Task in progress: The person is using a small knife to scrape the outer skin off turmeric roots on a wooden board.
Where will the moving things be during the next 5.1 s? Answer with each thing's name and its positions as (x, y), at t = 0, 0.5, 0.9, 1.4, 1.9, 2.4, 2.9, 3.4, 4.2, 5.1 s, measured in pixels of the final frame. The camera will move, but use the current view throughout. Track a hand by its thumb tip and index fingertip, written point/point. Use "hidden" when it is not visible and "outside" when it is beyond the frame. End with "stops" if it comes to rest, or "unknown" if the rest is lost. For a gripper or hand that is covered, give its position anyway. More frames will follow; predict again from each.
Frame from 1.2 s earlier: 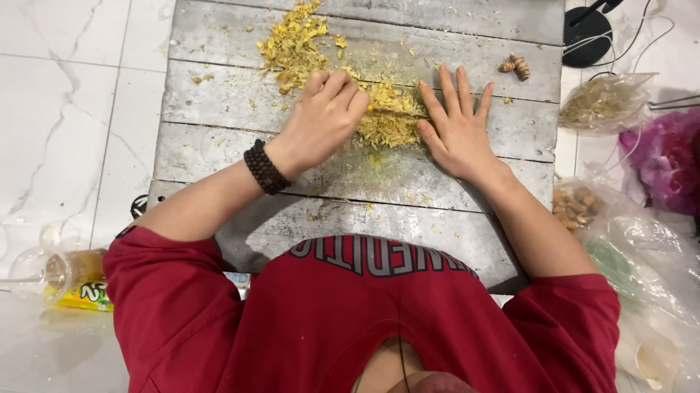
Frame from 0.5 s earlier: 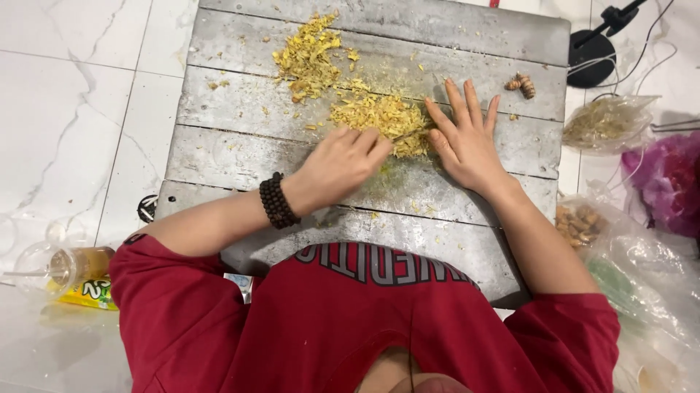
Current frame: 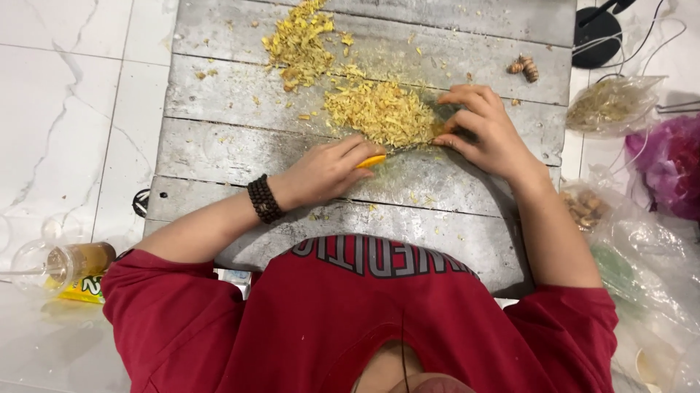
small knife with yellow handle: (388, 155) (384, 138) (388, 126) (345, 113) (370, 126) (325, 132) (356, 143) (344, 117) (350, 130) (378, 123)
left hand: (372, 169)/(379, 149) (354, 144)/(365, 142) (359, 153)/(362, 124) (313, 138)/(307, 119) (336, 155)/(332, 162) (287, 149)/(273, 162) (318, 155)/(307, 166) (312, 132)/(303, 128) (314, 139)/(311, 137) (346, 113)/(345, 112)
right hand: (434, 141)/(446, 134) (427, 136)/(431, 110) (382, 165)/(372, 133) (394, 129)/(410, 83) (370, 163)/(361, 128) (394, 135)/(405, 82) (408, 149)/(398, 107) (436, 117)/(428, 99) (438, 111)/(437, 86) (431, 109)/(433, 79)

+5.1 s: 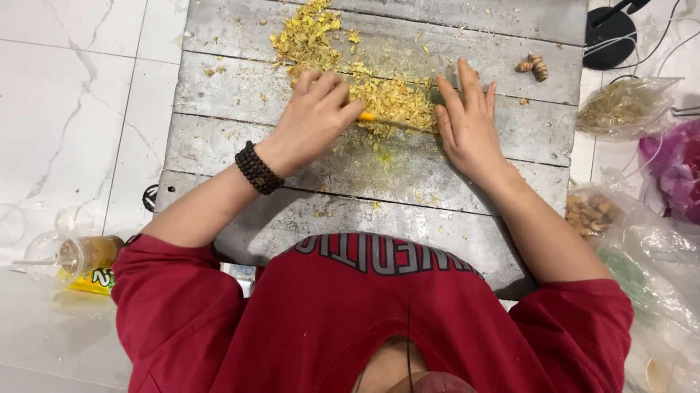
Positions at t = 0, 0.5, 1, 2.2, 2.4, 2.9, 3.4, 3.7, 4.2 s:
small knife with yellow handle: (383, 121) (387, 112) (392, 106) (403, 93) (405, 89) (399, 98) (396, 103) (392, 118) (395, 119)
left hand: (350, 111)/(350, 110) (362, 95)/(358, 94) (376, 97)/(366, 88) (377, 73)/(378, 73) (388, 64)/(384, 69) (384, 88)/(370, 82) (383, 93)/(371, 91) (371, 118)/(366, 109) (371, 111)/(365, 117)
right hand: (437, 107)/(439, 75) (442, 107)/(443, 80) (445, 107)/(445, 76) (463, 107)/(449, 75) (461, 104)/(448, 80) (447, 102)/(444, 79) (444, 103)/(442, 80) (445, 102)/(449, 72) (441, 108)/(440, 79)

